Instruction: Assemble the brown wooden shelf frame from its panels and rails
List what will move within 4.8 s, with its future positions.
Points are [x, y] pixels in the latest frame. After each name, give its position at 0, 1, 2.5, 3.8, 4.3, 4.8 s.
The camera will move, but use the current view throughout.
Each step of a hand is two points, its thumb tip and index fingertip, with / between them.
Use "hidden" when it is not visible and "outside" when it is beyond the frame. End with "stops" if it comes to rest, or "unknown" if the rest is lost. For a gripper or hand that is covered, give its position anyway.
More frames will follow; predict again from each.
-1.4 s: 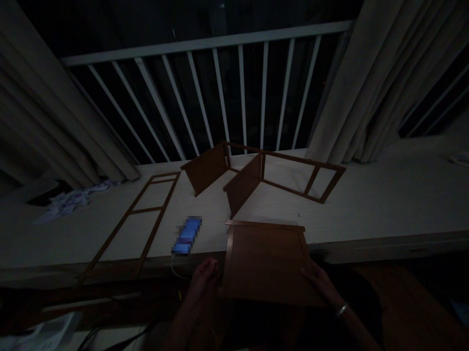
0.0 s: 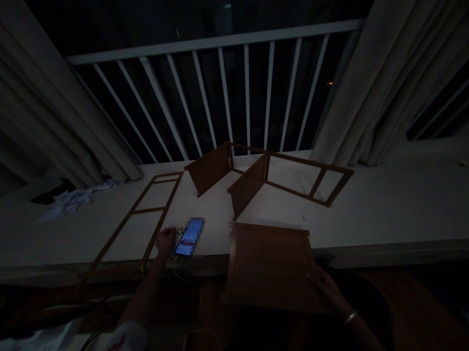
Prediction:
loose brown wooden shelf panel: [271, 267] [270, 267] [275, 265] [264, 269] [258, 284] [240, 284]
right hand: [312, 275]/[306, 266] [315, 276]/[308, 264] [321, 278]/[312, 264] [313, 292]/[303, 276] unknown

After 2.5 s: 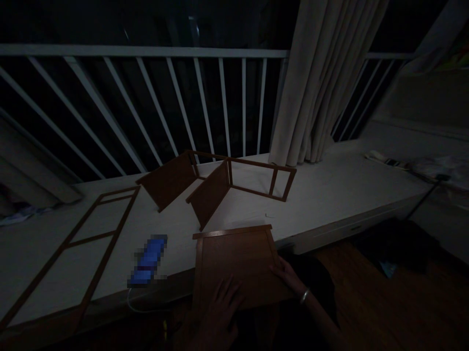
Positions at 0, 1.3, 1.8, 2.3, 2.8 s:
loose brown wooden shelf panel: [236, 267] [224, 274] [220, 291] [200, 297] [157, 287]
left hand: [228, 325]/[248, 296] outside [218, 350]/[213, 325] [206, 345]/[203, 326] [140, 335]/[136, 323]
right hand: [275, 267]/[270, 257] [266, 282]/[261, 270] unknown

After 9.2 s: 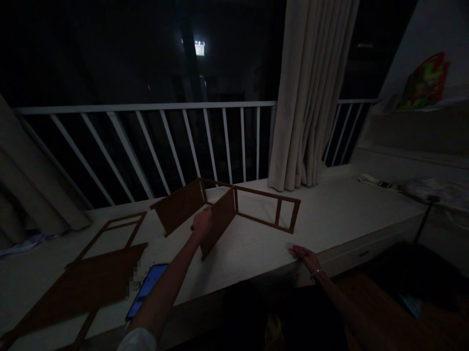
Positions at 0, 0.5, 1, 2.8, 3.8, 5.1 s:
wooden side frame with two attached shelves: [234, 203] [247, 210] [260, 215] [243, 222] [251, 225] [267, 228]
left hand: [212, 216]/[210, 212] [216, 221]/[215, 216] [221, 221]/[222, 215] [191, 310]/[199, 304] [159, 292]/[169, 295] [191, 251]/[198, 252]

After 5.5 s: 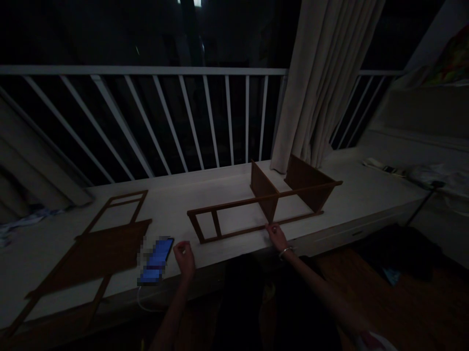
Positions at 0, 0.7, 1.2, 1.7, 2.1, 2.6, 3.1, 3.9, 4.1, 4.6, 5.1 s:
left hand: [192, 246]/[191, 245] [224, 255]/[224, 251] [221, 254]/[223, 253] [215, 253]/[218, 253] [215, 253]/[216, 253] [213, 251]/[214, 250] [202, 226]/[204, 221] [204, 217]/[204, 209] stops
right hand: [269, 227]/[270, 229] [222, 241]/[218, 239] [222, 240]/[216, 239] [221, 244]/[220, 238] [220, 251]/[215, 246] [215, 253]/[214, 252] [217, 238]/[213, 236] [212, 216]/[210, 217] [212, 215]/[210, 216] [209, 212]/[210, 213] [206, 210]/[208, 207]

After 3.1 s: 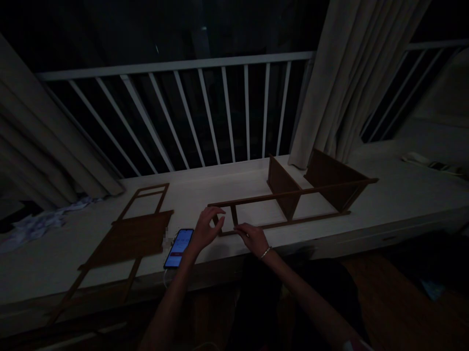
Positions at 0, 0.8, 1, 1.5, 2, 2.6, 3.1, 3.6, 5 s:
left hand: [224, 219]/[226, 214] [225, 210]/[225, 202] [224, 210]/[225, 202] [225, 209]/[224, 203] [225, 208]/[224, 203] stops
right hand: [238, 232]/[234, 230] [233, 209]/[231, 210] [233, 209]/[231, 210] [230, 206]/[230, 207] [227, 203]/[229, 200] [232, 200]/[234, 199] [229, 196]/[232, 199] [229, 197]/[227, 199] [229, 205]/[224, 199]

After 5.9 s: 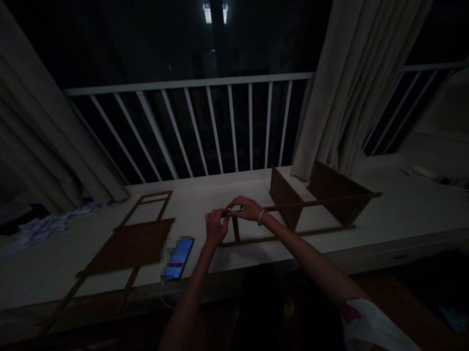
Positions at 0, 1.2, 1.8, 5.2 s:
left hand: [230, 216]/[230, 212] [227, 216]/[229, 212] [226, 216]/[228, 213] [152, 252]/[149, 258]
right hand: [231, 215]/[229, 208] [238, 196]/[237, 201] [263, 198]/[263, 191] [259, 204]/[265, 210]

